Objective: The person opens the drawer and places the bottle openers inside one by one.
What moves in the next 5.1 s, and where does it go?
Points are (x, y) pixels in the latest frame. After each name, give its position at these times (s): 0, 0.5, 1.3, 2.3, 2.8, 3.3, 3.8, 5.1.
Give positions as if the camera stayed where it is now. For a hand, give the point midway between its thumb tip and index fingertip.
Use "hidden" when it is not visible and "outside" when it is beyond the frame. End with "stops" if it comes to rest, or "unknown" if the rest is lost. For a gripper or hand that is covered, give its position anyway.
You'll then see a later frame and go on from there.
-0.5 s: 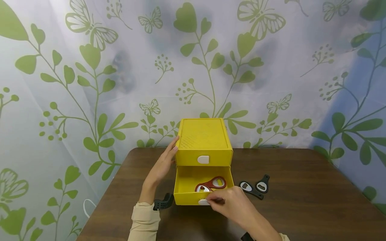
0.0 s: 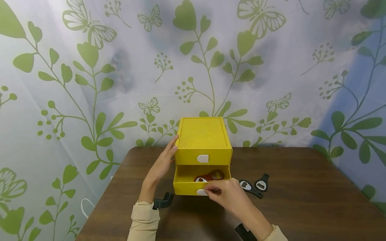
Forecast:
yellow middle drawer with white handle: (203, 186) (202, 178) (203, 172) stops
yellow bottom drawer with white handle: hidden (203, 185) (203, 185) (203, 185) (202, 184) (202, 188) (203, 194) (204, 209)
right hand: (207, 192) (207, 180) (207, 173) (207, 181) (207, 186) (208, 193) (209, 203) (209, 221)

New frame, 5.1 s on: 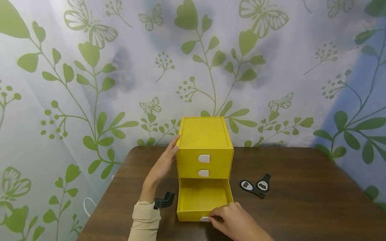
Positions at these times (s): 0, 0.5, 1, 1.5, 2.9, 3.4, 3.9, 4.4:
black bottle opener: (251, 188) (251, 188) (251, 188) (251, 188) (247, 185) (247, 186) (247, 185) (245, 178)
right hand: (211, 222) (211, 208) (226, 188) (240, 173) (249, 180) (247, 184) (247, 183) (245, 175)

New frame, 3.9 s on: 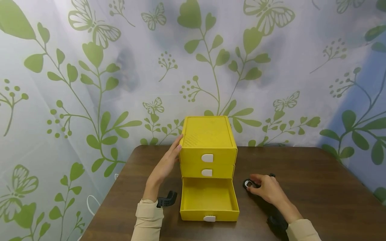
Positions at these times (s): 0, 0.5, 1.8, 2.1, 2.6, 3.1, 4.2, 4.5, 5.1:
black bottle opener: (251, 185) (249, 179) (222, 187) (217, 192) (216, 196) (215, 202) stops
right hand: (252, 183) (249, 176) (220, 186) (215, 190) (214, 195) (215, 197) (240, 178) (249, 175) (262, 171)

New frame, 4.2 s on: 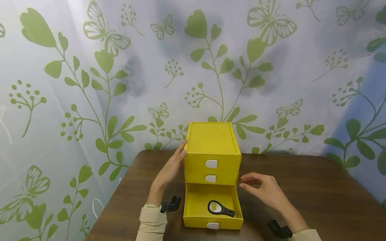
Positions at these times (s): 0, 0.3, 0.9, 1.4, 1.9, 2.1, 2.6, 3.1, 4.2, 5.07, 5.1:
black bottle opener: (271, 191) (271, 191) (271, 191) (271, 191) (272, 188) (271, 187) (270, 187) (270, 187) (268, 186) (262, 179) (262, 179)
right hand: (243, 184) (252, 180) (266, 177) (270, 180) (271, 183) (271, 184) (271, 185) (271, 185) (268, 184) (264, 176) (264, 175)

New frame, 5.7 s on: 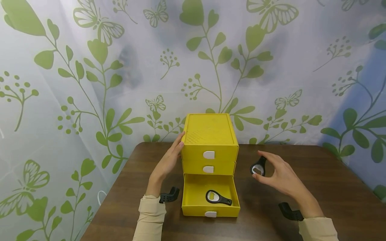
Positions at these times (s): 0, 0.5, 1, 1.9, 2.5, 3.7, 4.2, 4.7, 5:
black bottle opener: (259, 167) (254, 169) (244, 174) (231, 183) (226, 190) (221, 195) stops
right hand: (258, 164) (253, 166) (243, 173) (231, 182) (225, 188) (220, 190) (216, 202) (219, 209) (219, 215)

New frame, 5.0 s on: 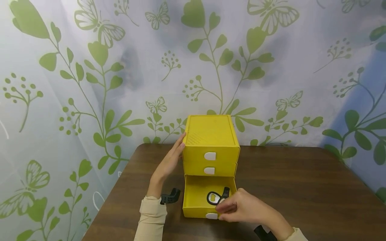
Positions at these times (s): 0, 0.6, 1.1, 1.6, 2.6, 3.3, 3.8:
yellow bottom drawer with white handle: (211, 206) (211, 206) (210, 202) (210, 197) (209, 189) (209, 182) (209, 181)
right hand: (221, 216) (219, 221) (218, 213) (216, 208) (216, 195) (215, 186) (215, 183)

